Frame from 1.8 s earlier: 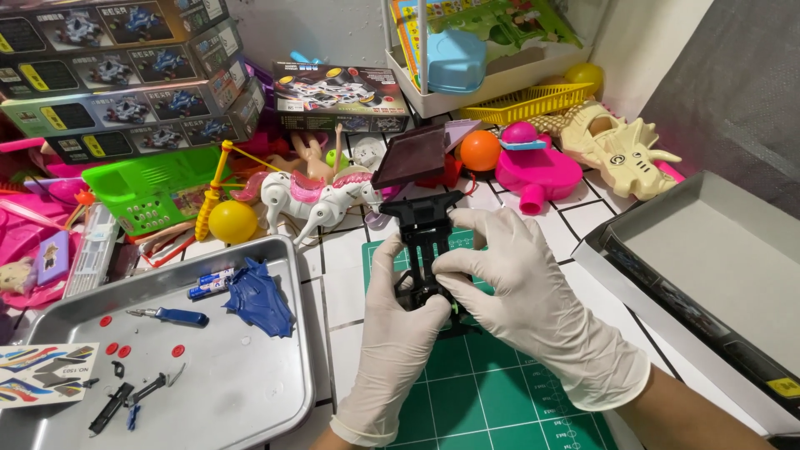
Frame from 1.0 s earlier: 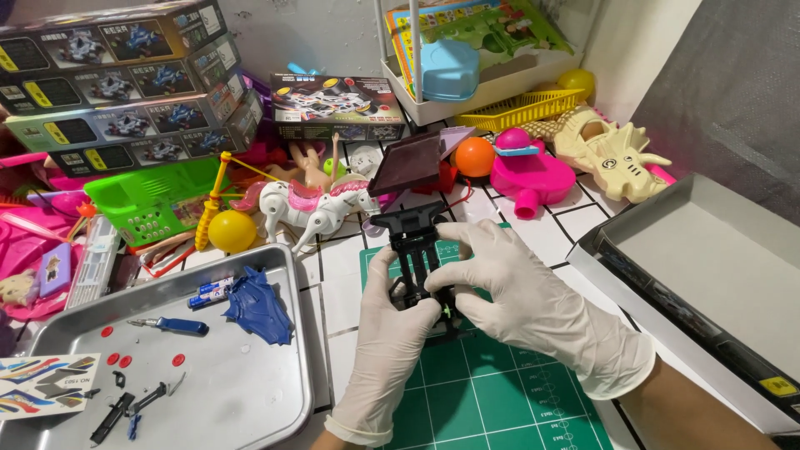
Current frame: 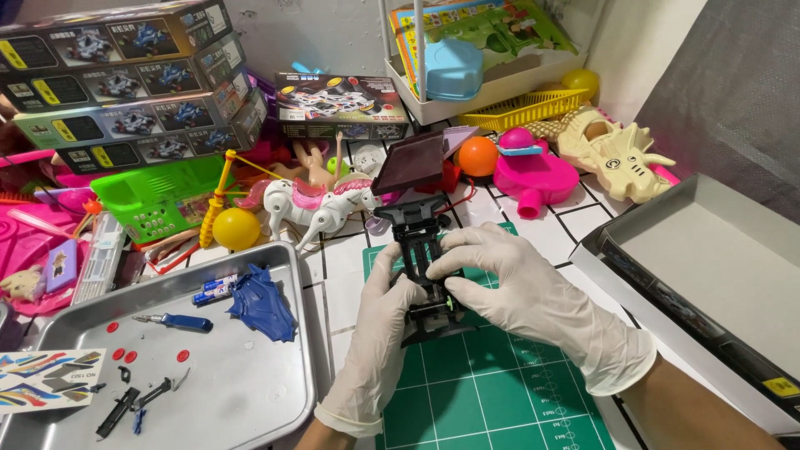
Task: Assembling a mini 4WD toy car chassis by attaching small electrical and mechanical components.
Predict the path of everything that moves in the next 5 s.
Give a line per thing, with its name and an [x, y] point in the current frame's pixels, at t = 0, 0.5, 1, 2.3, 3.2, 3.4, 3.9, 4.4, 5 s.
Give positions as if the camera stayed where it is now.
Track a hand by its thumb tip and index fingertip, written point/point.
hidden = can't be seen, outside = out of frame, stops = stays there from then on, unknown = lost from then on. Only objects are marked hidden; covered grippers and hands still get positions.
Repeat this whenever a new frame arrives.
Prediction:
black toy car chassis: [422, 267] [422, 266] [421, 266] [378, 249] [369, 243] [363, 242] [363, 241] [380, 249] [400, 257]
small silver motor with blue cap: hidden hidden hidden [429, 313] [429, 313] [429, 313] [434, 290] [455, 263] [449, 264]
left hand: [420, 295]/[422, 244] [409, 279]/[421, 240] [407, 274]/[424, 241] [354, 236]/[397, 234] [335, 239]/[367, 230] [336, 242]/[369, 226] [331, 235]/[371, 237] [357, 235]/[400, 234] [379, 240]/[426, 247]
right hand: [449, 284]/[433, 278] [453, 278]/[431, 269] [454, 281]/[429, 275] [456, 270]/[448, 258] [430, 322]/[440, 305] [441, 329]/[433, 288] [444, 298]/[428, 283] [464, 262]/[446, 266] [464, 269]/[444, 256]

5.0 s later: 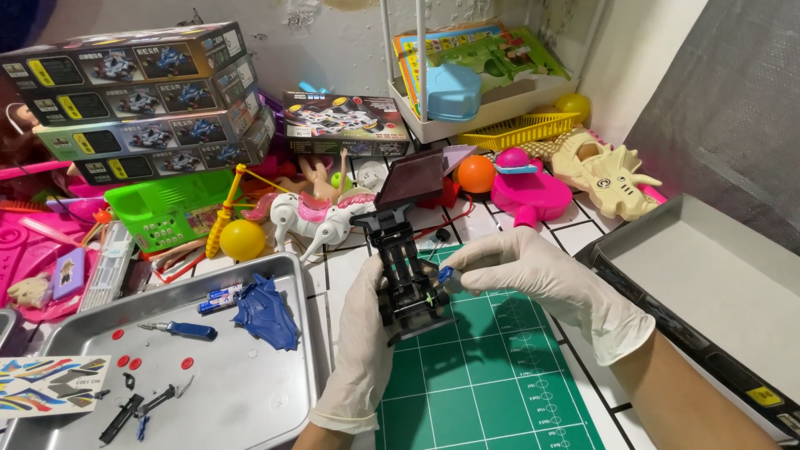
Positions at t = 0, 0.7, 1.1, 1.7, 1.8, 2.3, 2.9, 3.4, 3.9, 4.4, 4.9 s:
black toy car chassis: [402, 270] [416, 278] [415, 278] [419, 278] [420, 278] [423, 280] [427, 277] stops
small silver motor with blue cap: [449, 278] [426, 297] [421, 304] [423, 303] hidden hidden hidden [465, 252] [463, 257] [460, 262] [451, 272]
left hand: [383, 253]/[427, 261] [389, 264]/[424, 274] [391, 265]/[427, 269] [416, 284]/[413, 254] [426, 293]/[415, 253] [429, 293]/[418, 255] [430, 299]/[414, 251] [422, 280]/[436, 251] [423, 287]/[437, 251] [420, 288]/[434, 248] [422, 279]/[436, 249]
right hand: [463, 282]/[444, 269] [439, 308]/[432, 285] [429, 312]/[426, 294] [432, 308]/[435, 298] [434, 306]/[437, 300] [437, 308]/[433, 295] [437, 306]/[438, 302] [472, 265]/[465, 237] [475, 261]/[455, 260] [471, 277]/[437, 274] [454, 284]/[439, 250]

